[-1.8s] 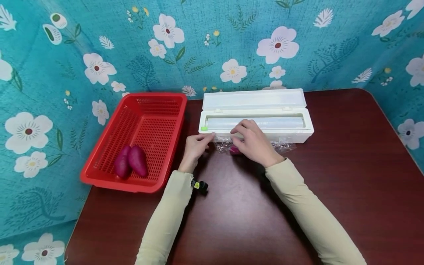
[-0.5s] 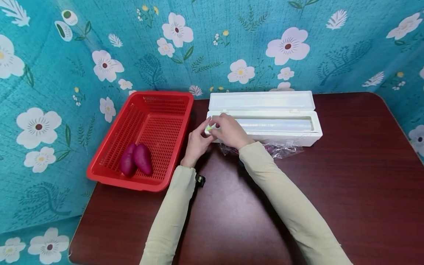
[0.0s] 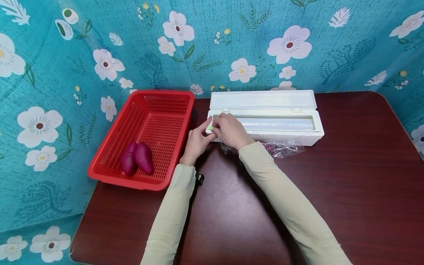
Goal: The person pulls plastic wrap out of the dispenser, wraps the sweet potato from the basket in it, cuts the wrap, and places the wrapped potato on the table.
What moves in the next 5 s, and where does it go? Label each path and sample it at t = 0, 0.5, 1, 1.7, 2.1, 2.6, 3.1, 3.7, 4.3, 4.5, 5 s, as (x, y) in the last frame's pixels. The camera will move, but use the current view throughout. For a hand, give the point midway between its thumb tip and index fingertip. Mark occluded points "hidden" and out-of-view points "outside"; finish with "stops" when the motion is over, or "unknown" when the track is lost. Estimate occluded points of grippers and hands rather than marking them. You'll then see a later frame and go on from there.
green slide cutter: (211, 127) (212, 127) (214, 127) (228, 128) (230, 129) (233, 129) (251, 129) (256, 130) (258, 130) (260, 130) (262, 129)
right hand: (217, 129) (218, 128) (220, 128) (232, 129) (234, 129) (238, 130) (257, 131) (263, 131) (265, 131) (266, 131) (269, 131)

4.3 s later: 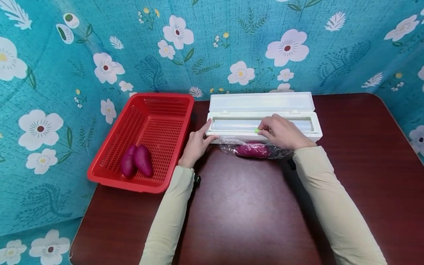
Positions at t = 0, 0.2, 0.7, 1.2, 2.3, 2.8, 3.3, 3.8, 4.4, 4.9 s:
green slide cutter: (257, 131) (259, 131) (261, 131) (274, 131) (289, 132) (299, 132) (311, 132) (318, 131) stops
right hand: (264, 132) (265, 132) (268, 132) (281, 133) (295, 133) (305, 135) (319, 135) (346, 134) (332, 139) (308, 143)

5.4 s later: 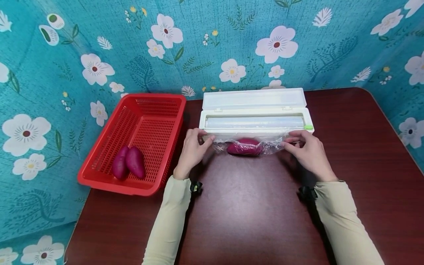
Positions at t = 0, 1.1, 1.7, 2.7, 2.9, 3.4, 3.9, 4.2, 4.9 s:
plastic-wrapped purple sweet potato: (245, 147) (249, 148) (247, 153) (248, 154) (245, 154) (248, 155) (248, 155) (249, 154) (252, 156)
left hand: (213, 136) (240, 141) (249, 148) (251, 148) (249, 147) (252, 156) (252, 151) stops
right hand: (289, 138) (266, 142) (254, 148) (250, 149) (248, 151) (255, 156) (254, 150) (252, 145) (255, 149)

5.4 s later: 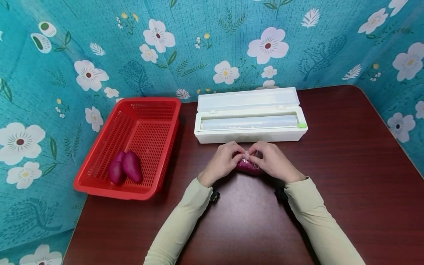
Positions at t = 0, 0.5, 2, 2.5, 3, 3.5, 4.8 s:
plastic-wrapped purple sweet potato: (249, 165) (247, 170) (315, 156) (327, 144) (329, 137) (328, 136) (336, 134)
left hand: (250, 155) (242, 146) (214, 127) (214, 127) (214, 129) (214, 130) (211, 127)
right hand: (251, 157) (251, 162) (319, 146) (333, 134) (339, 127) (343, 126) (296, 122)

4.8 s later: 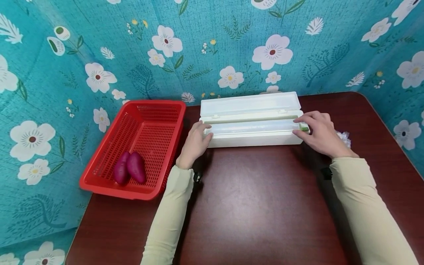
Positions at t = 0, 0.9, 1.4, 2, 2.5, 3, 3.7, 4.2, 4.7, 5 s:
clear plastic wrap sheet: hidden hidden hidden (252, 125) (253, 123) (253, 120) (253, 115) (253, 112) stops
left hand: (215, 130) (214, 132) (214, 131) (213, 123) (215, 120) (214, 116) (209, 104) (204, 97) (201, 97) (200, 100)
right hand: (300, 127) (295, 129) (295, 127) (297, 120) (299, 114) (303, 108) (307, 100) (314, 93) (322, 90) (325, 92)

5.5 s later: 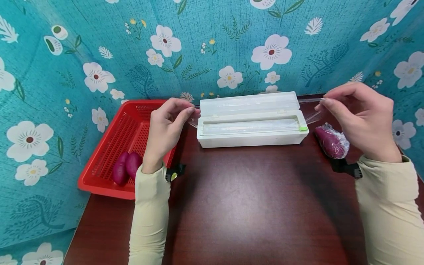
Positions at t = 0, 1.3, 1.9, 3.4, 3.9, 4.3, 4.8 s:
clear plastic wrap sheet: (256, 118) (253, 162) (251, 165) (254, 170) (255, 173) stops
left hand: (197, 109) (215, 174) (216, 186) (219, 198) (221, 200) (219, 204) (218, 205)
right hand: (329, 99) (302, 174) (297, 181) (296, 199) (300, 204) (304, 208) (299, 184)

